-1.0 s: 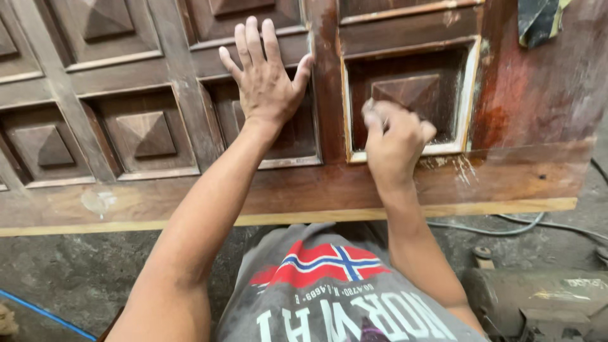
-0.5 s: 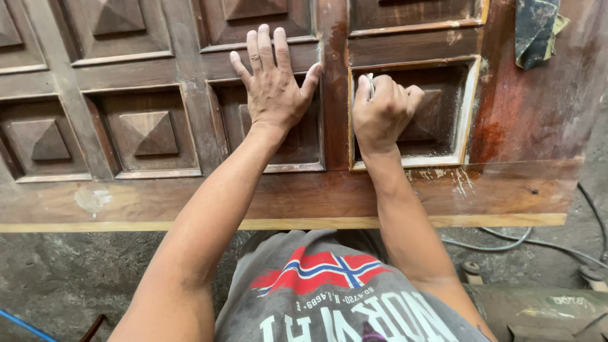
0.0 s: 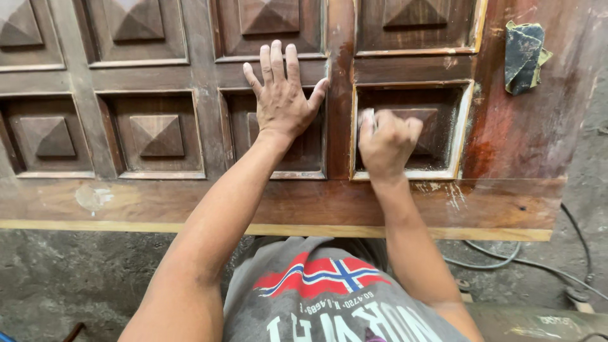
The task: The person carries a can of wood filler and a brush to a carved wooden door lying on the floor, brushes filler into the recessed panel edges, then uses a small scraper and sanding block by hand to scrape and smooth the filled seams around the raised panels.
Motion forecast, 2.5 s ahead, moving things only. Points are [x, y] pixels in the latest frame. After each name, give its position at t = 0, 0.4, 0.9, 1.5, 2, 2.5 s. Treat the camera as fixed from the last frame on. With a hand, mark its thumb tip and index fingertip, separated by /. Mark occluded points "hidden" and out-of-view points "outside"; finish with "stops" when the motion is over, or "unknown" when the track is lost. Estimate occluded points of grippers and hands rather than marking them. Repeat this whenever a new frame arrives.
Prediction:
small folded white sandpaper piece: [371, 118] [377, 105] [359, 100] [363, 100] [380, 102] [368, 102]
right hand: [371, 101]/[374, 116] [387, 104]/[380, 99] [382, 99]/[361, 90] [386, 99]/[366, 89] [384, 101]/[370, 95] [377, 96]/[365, 94]

